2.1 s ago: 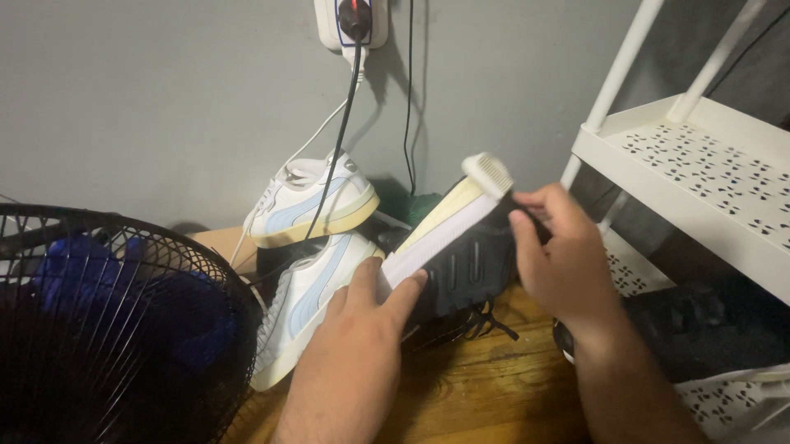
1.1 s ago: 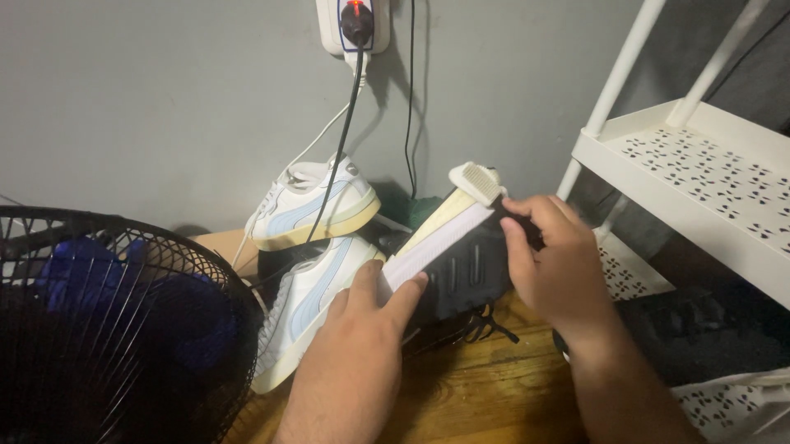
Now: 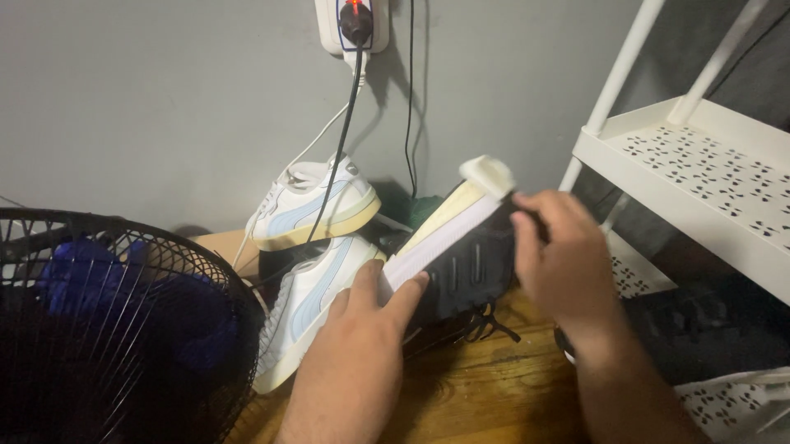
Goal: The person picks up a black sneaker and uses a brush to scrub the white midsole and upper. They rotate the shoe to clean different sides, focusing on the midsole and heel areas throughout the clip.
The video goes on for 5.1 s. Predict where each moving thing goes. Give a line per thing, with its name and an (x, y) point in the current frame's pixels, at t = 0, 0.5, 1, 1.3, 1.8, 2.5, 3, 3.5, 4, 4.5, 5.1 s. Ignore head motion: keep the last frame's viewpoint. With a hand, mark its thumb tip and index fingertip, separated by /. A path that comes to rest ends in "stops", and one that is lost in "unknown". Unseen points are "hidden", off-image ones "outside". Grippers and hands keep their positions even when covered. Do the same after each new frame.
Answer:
small brush with white head and black handle: (500, 190) (505, 186) (478, 203) (452, 226) (482, 204) (450, 224) (466, 213) (454, 225) (495, 190) (508, 187) (431, 242)
right hand: (522, 215)/(512, 206) (525, 213)/(517, 205) (504, 229)/(492, 219) (477, 249)/(471, 236) (506, 232)/(500, 215) (476, 252)/(469, 231) (491, 243)/(483, 229) (480, 250)/(471, 229) (520, 214)/(510, 207) (529, 213)/(525, 196) (461, 263)/(452, 244)

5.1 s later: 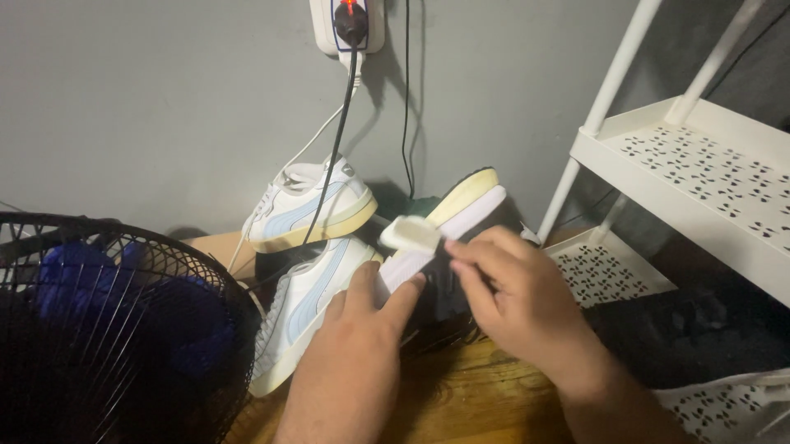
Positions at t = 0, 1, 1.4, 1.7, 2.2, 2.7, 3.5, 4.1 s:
small brush with white head and black handle: (427, 243) (508, 184) (515, 184) (494, 191) (490, 191) (466, 212) (442, 230) (437, 233)
left hand: (379, 336)/(418, 276) (368, 347)/(417, 277) (365, 346)/(416, 277) (371, 342)/(416, 278) (371, 343)/(415, 276) (372, 343)/(416, 278) (373, 342)/(418, 277) (380, 338)/(417, 279)
right hand: (457, 264)/(447, 244) (528, 210)/(523, 193) (535, 208)/(532, 195) (520, 212)/(510, 205) (512, 219)/(507, 222) (493, 237)/(486, 227) (471, 256)/(462, 231) (467, 258)/(455, 236)

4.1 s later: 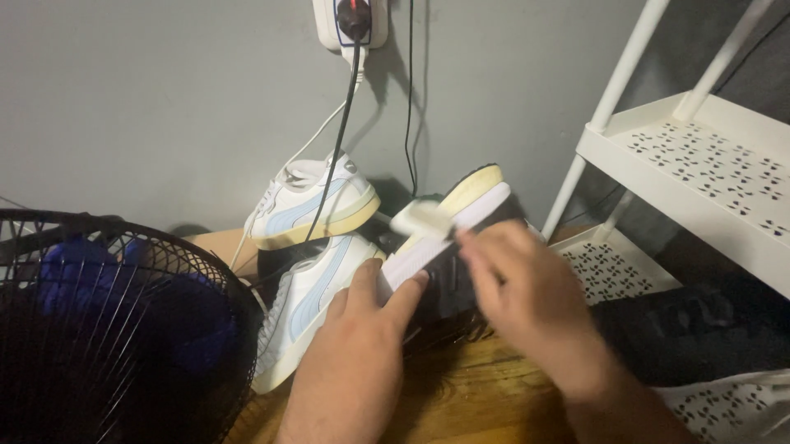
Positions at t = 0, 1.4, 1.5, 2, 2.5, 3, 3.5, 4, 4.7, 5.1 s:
small brush with white head and black handle: (439, 231) (477, 198) (508, 181) (494, 192) (502, 189) (466, 214) (495, 193) (458, 217) (442, 232) (452, 226)
left hand: (382, 336)/(419, 277) (373, 339)/(418, 276) (372, 340)/(419, 275) (389, 325)/(431, 256) (389, 328)/(422, 258) (381, 336)/(437, 275) stops
right hand: (469, 256)/(457, 233) (503, 220)/(494, 210) (530, 208)/(526, 197) (511, 220)/(511, 209) (523, 216)/(518, 200) (491, 239)/(483, 223) (522, 218)/(516, 202) (487, 245)/(476, 229) (472, 261)/(460, 239) (481, 251)/(469, 231)

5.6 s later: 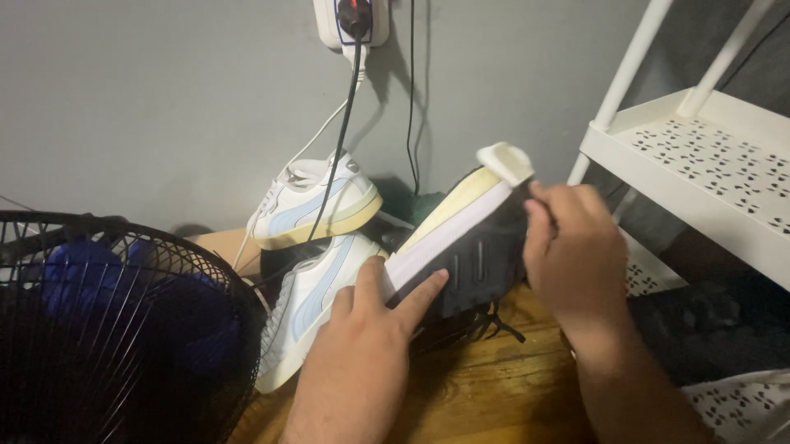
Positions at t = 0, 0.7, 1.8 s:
small brush with white head and black handle: (517, 176) (521, 177) (497, 185)
right hand: (537, 202)/(533, 198) (538, 204)/(536, 190) (521, 212)/(516, 200)

